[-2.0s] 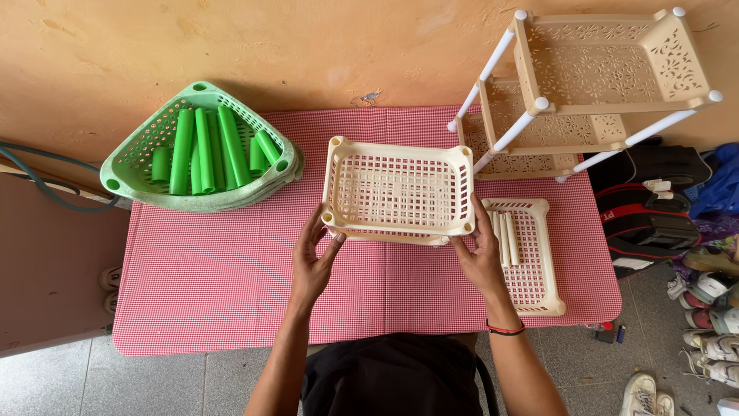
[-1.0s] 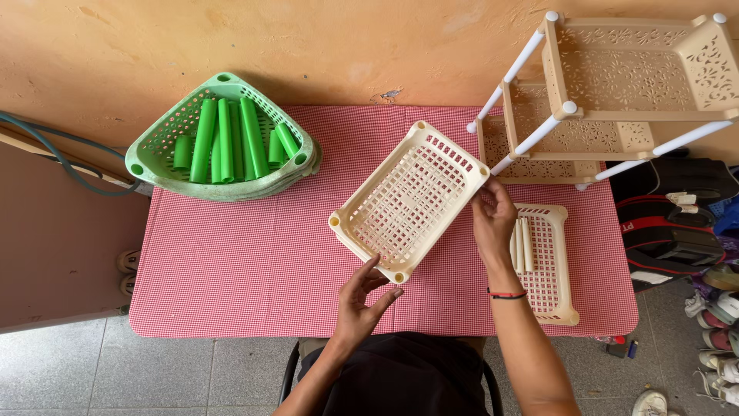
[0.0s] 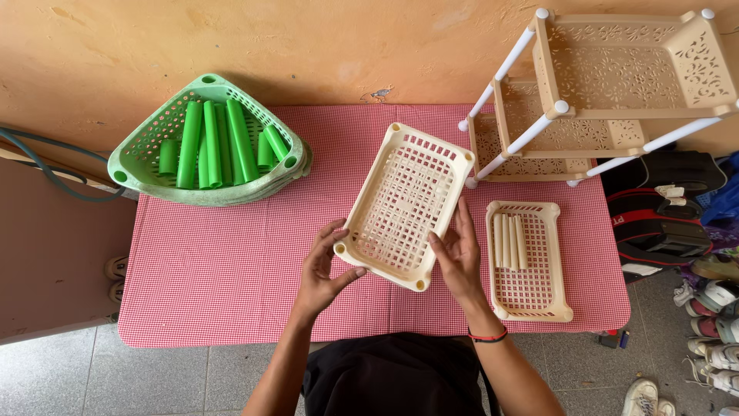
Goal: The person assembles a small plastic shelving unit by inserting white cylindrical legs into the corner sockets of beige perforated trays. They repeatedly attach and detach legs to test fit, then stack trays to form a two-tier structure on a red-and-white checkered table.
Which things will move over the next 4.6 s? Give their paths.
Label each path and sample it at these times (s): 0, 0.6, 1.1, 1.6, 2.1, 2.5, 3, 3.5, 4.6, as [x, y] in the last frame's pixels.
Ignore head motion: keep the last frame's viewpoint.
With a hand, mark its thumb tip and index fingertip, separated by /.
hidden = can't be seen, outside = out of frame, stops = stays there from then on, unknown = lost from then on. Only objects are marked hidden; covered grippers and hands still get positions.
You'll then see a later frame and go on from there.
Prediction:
cream two-tier plastic rack: [405, 206] [401, 208] [399, 208] [396, 193] [398, 193] [397, 191] [396, 194] [395, 191] [401, 181]
left hand: [363, 274]/[349, 233] [374, 285]/[364, 260] [373, 284]/[366, 252] [377, 274]/[370, 248] [376, 273]/[369, 248] [383, 277]/[377, 252] [389, 280]/[382, 256] [404, 294]/[396, 252] [393, 250]/[396, 234]
right hand: [430, 237]/[460, 196] [456, 221]/[454, 186] [427, 287]/[448, 240] [432, 264]/[449, 220] [430, 267]/[448, 225] [453, 246]/[453, 214] [455, 246]/[452, 216] [474, 222]/[464, 195] [406, 266]/[433, 233]

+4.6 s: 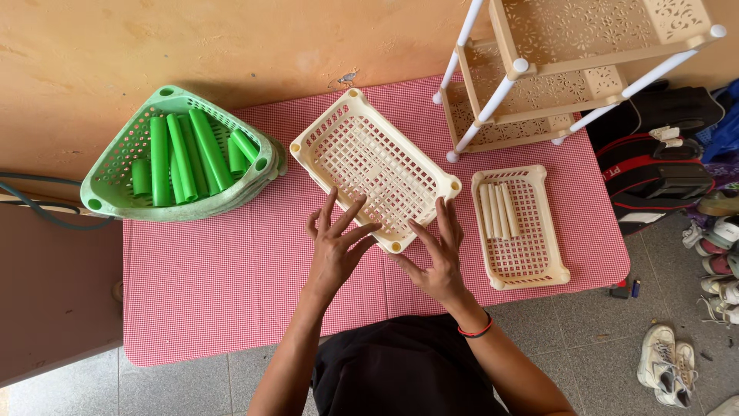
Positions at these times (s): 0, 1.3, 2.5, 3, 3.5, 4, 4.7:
cream two-tier plastic rack: [374, 172] [371, 190] [382, 182] [358, 226] [350, 230] [364, 226] [365, 224]
left hand: [377, 243]/[377, 227] [375, 194]/[370, 176] [316, 190]/[322, 179] [300, 227]/[257, 191] [350, 224]/[300, 195] [367, 241]/[336, 192] [320, 224]/[305, 182]
right hand: [391, 258]/[412, 222] [384, 212]/[409, 162] [440, 180]/[455, 138] [439, 174]/[442, 140] [393, 213]/[391, 180] [407, 209]/[395, 189] [425, 196]/[411, 187]

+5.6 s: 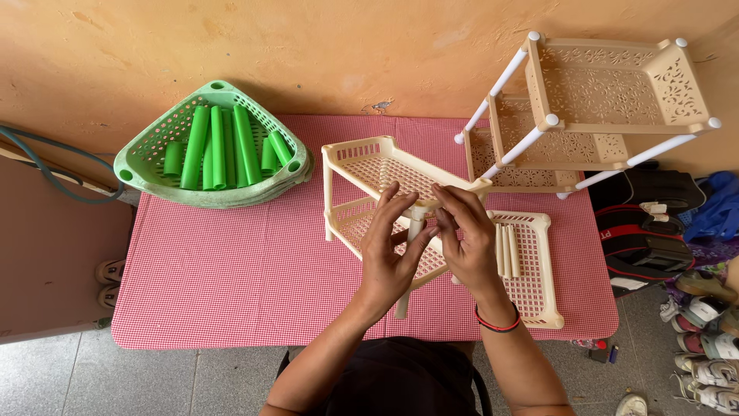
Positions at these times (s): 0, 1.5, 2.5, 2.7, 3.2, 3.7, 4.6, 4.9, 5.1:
cream two-tier plastic rack: [401, 209] [412, 231] [392, 232] [395, 229] [405, 229] stops
left hand: [430, 231]/[416, 196] [339, 221]/[331, 209] [386, 220]/[368, 208] [399, 219]/[379, 208] [422, 239]/[401, 221] [418, 238]/[408, 224] [422, 239]/[412, 218] stops
right hand: [439, 213]/[437, 187] [501, 208]/[492, 197] [405, 229]/[399, 201] [403, 224]/[398, 200] [420, 221]/[416, 199] [425, 219]/[421, 201] stops

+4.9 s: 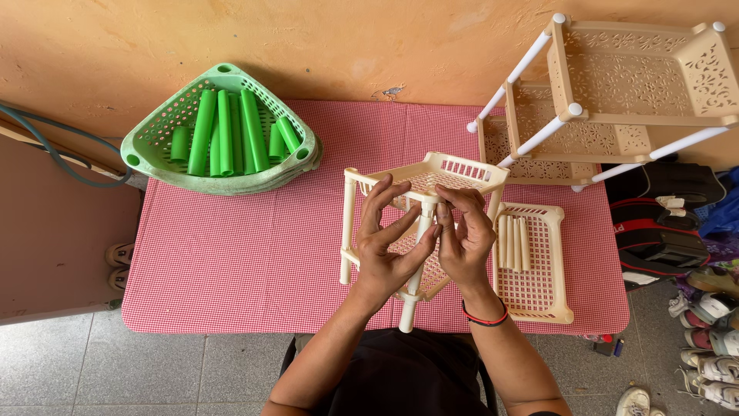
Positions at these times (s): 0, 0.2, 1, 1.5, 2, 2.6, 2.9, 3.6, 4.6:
cream two-tier plastic rack: [420, 222] [420, 221] [402, 220] [428, 211] [431, 202] [425, 209] [424, 216] stops
left hand: [436, 235]/[426, 210] [434, 233]/[425, 211] [359, 214]/[354, 195] [353, 196]/[349, 174] [425, 224]/[420, 194] [427, 221]/[432, 200] [433, 227]/[425, 208] [436, 234]/[426, 201] [436, 237]/[428, 199]
right hand: [438, 206]/[438, 190] [438, 207]/[437, 189] [481, 205]/[497, 179] [509, 210]/[522, 178] [469, 222]/[491, 186] [448, 232]/[452, 209] [450, 219]/[451, 204] [444, 203]/[438, 185] [441, 199]/[435, 180]

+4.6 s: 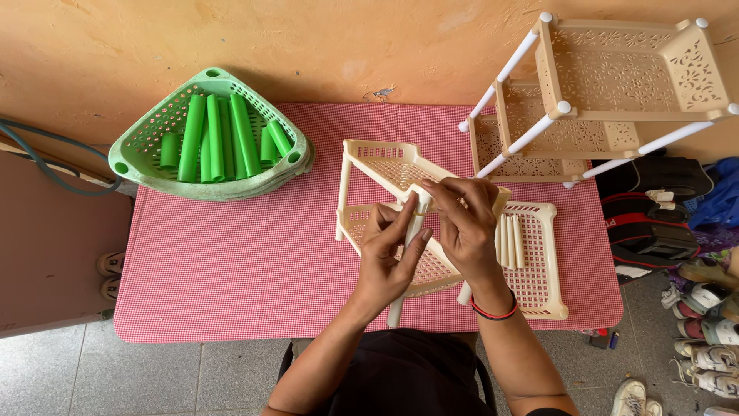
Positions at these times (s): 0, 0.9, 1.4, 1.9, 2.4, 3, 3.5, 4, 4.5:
cream two-tier plastic rack: [416, 217] [403, 212] [410, 213] [418, 205] [418, 202] [420, 204] [428, 213] stops
left hand: [429, 237]/[420, 199] [389, 221]/[383, 192] [365, 203]/[357, 175] [424, 237]/[421, 202] [427, 224]/[423, 195] [422, 225]/[414, 196] [416, 224]/[409, 195] stops
right hand: [432, 199]/[426, 180] [469, 202]/[482, 174] [461, 214]/[471, 180] [437, 219]/[457, 179] [436, 219]/[441, 182] [429, 204]/[431, 178] [423, 207]/[423, 182] [421, 205]/[418, 181] [421, 206]/[416, 183]

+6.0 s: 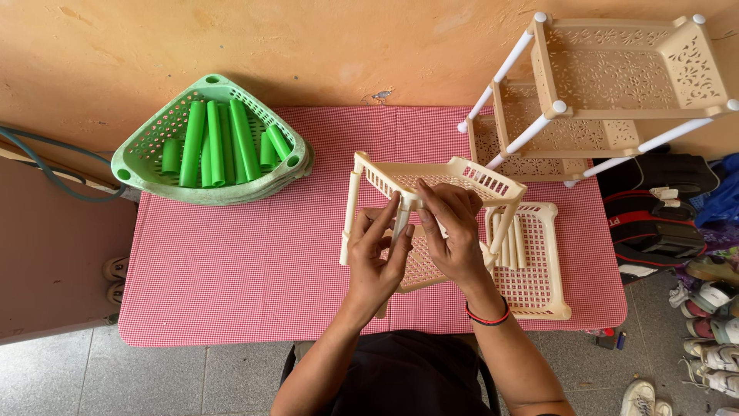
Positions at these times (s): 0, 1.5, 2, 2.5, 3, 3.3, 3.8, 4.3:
cream two-tier plastic rack: [430, 217] [428, 201] [416, 203] [413, 205] stops
left hand: [408, 230]/[401, 196] [420, 239]/[409, 201] [443, 237]/[427, 193] [426, 231]/[418, 198] [425, 234]/[425, 203] [424, 234]/[426, 203] [432, 244]/[424, 200] [427, 238]/[420, 202]
right hand: [421, 210]/[419, 183] [481, 213]/[497, 184] [452, 224]/[453, 192] [441, 206]/[440, 187] [435, 204]/[427, 183] [435, 205]/[425, 185] [443, 195]/[436, 176] [435, 202]/[429, 183]

